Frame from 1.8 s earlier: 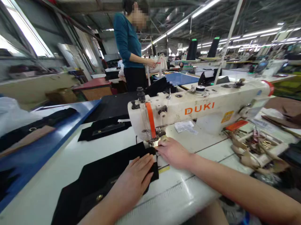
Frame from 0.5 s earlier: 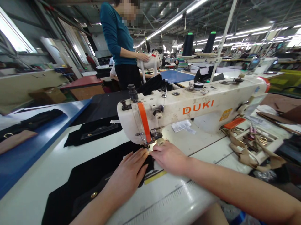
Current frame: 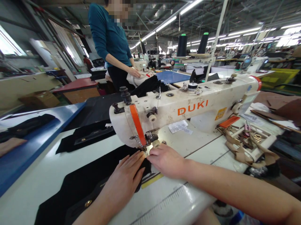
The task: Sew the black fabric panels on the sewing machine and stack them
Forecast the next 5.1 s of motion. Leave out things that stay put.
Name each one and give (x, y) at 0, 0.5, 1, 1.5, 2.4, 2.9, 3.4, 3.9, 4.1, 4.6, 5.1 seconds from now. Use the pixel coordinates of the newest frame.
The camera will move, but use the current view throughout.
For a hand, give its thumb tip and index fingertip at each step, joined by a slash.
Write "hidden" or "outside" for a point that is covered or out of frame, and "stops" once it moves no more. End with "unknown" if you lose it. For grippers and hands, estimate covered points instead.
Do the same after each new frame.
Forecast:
black fabric panel: (90, 189) (94, 179) outside (79, 183) (91, 138) stops
black fabric panel: hidden hidden hidden hidden hidden hidden (68, 220) (88, 198) (89, 197) (78, 216) (84, 206)
white label strip: hidden hidden hidden hidden hidden hidden hidden hidden (184, 126) (146, 175) (135, 168)
left hand: (144, 169)/(147, 156) (143, 161)/(145, 151) outside/(90, 195) unknown
right hand: (151, 162)/(152, 163) (150, 160)/(153, 162) (152, 167)/(148, 170) (150, 168)/(150, 174) (152, 174)/(146, 176) (152, 173)/(147, 177) (154, 168)/(153, 173) (187, 130)/(188, 132) (189, 130)/(189, 133) (148, 177)/(151, 180) (150, 187)/(145, 185)

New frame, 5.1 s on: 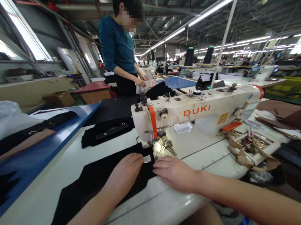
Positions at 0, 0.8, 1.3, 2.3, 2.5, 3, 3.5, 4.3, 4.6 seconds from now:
black fabric panel: (106, 182) (108, 179) (108, 178) (111, 174) (111, 172) (111, 180) (113, 176) (113, 171) (112, 170)
white label strip: (145, 159) (142, 158) (143, 159) (143, 155) (143, 154) (143, 162) (146, 157) (144, 154) (144, 153)
left hand: (140, 163)/(146, 164) (147, 161)/(153, 162) (148, 163)/(154, 161) (153, 169)/(155, 156) (153, 167)/(155, 154) (154, 177)/(157, 161) (155, 172)/(158, 159) (153, 167)/(156, 155) (153, 166)/(155, 154)
right hand: (157, 176)/(153, 175) (158, 176)/(153, 175) (157, 175)/(154, 175) (157, 152)/(158, 153) (158, 153)/(158, 154) (156, 158)/(155, 158) (159, 153)/(157, 152) (160, 153)/(158, 154) (158, 155)/(158, 156)

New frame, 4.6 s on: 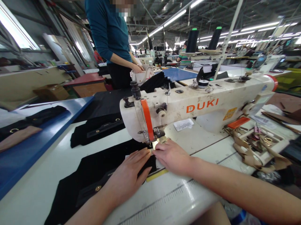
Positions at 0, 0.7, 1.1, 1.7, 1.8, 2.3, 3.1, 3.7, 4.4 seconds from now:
black fabric panel: (102, 176) (101, 175) (103, 174) (100, 173) (88, 196) (55, 177) (94, 133) stops
white label strip: (139, 155) (137, 153) (138, 153) hidden hidden hidden (117, 118) stops
left hand: (150, 168)/(152, 154) (150, 165)/(152, 151) (150, 165)/(152, 151) (146, 162)/(148, 149) (140, 176)/(144, 158) (40, 192)/(54, 174) (55, 204)/(63, 183) outside unknown
right hand: (156, 156)/(155, 157) (156, 155)/(155, 155) (156, 157)/(155, 157) (157, 155)/(157, 157) (157, 157)/(156, 160) (157, 162)/(152, 166) (159, 167)/(152, 168) (158, 168)/(153, 170) (159, 166)/(154, 171)

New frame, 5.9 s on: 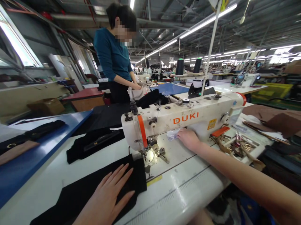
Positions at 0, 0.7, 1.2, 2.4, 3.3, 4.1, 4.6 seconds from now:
black fabric panel: (93, 194) (93, 191) (92, 192) (82, 211) (92, 205) (94, 197) (93, 197)
white label strip: hidden hidden (176, 132) (133, 172) (132, 169) (134, 168) (131, 172)
left hand: (131, 192)/(133, 169) (130, 191)/(132, 169) (130, 190)/(133, 168) (127, 174)/(132, 175) (138, 172)/(144, 173) (138, 173)/(145, 172) (142, 183)/(145, 169)
right hand: (178, 137)/(179, 138) (181, 137)/(178, 139) (180, 133)/(177, 133) (151, 179)/(146, 181) (148, 190)/(145, 188) (149, 188)/(145, 187) (147, 172)/(148, 173)

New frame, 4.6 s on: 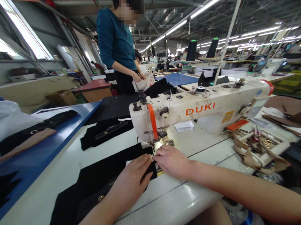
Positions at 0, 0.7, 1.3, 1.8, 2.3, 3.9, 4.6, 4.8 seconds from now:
black fabric panel: (104, 184) (109, 182) (110, 174) (110, 173) (110, 173) (103, 134) stops
white label strip: (140, 161) (142, 157) (141, 152) (141, 153) (141, 152) hidden (122, 120) (122, 120)
left hand: (151, 172)/(153, 159) (154, 169)/(157, 157) (154, 163)/(156, 151) (153, 161)/(156, 153) (154, 160)/(155, 151) (103, 152)/(101, 145) unknown
right hand: (156, 162)/(156, 162) (158, 157)/(158, 158) (159, 155)/(158, 155) (157, 158)/(157, 157) (159, 156)/(159, 157) (160, 166)/(157, 171) (160, 171)/(156, 175) (159, 172)/(155, 175)

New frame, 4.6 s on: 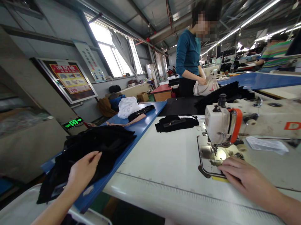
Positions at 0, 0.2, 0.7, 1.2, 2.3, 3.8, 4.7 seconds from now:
black fabric panel: (80, 166) (79, 153) (99, 154) (162, 167) (179, 154) (184, 155) (186, 156)
white label strip: hidden hidden hidden hidden hidden (265, 138) (270, 141)
left hand: (101, 153)/(102, 155) (85, 140)/(89, 141) (114, 134)/(116, 133) (173, 181)/(177, 157) (209, 166)/(210, 152) (213, 173)/(217, 158) (215, 187)/(224, 173)
right hand: (225, 171)/(219, 173) (224, 171)/(217, 172) (196, 173)/(188, 164) (181, 157)/(180, 157) (270, 157)/(259, 154) (281, 147)/(277, 148) (287, 153)/(278, 154)

